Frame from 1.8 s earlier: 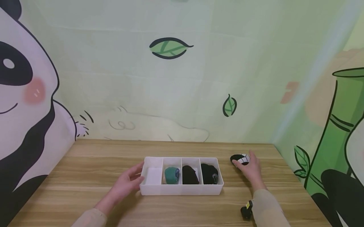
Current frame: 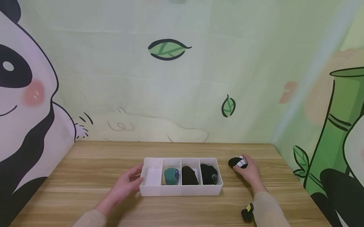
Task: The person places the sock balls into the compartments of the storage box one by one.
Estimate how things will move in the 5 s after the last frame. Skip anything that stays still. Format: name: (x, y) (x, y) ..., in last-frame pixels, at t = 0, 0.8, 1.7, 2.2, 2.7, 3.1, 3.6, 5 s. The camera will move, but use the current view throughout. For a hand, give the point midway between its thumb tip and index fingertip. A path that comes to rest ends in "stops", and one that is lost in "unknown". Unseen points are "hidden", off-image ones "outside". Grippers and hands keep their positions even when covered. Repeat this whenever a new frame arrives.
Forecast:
black sock ball with white grid pattern: (238, 163) (237, 157) (219, 154) (204, 156) (192, 160) (182, 162) (169, 166) (153, 171)
right hand: (233, 157) (231, 152) (214, 149) (200, 151) (188, 154) (179, 155) (167, 159) (151, 164)

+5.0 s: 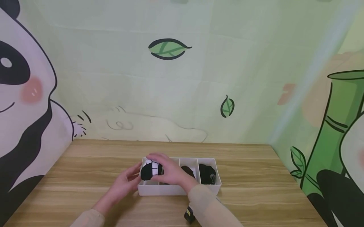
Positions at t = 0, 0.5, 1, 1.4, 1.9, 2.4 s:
right hand: (149, 163) (150, 163) (152, 162) (153, 164) (164, 168) (181, 169)

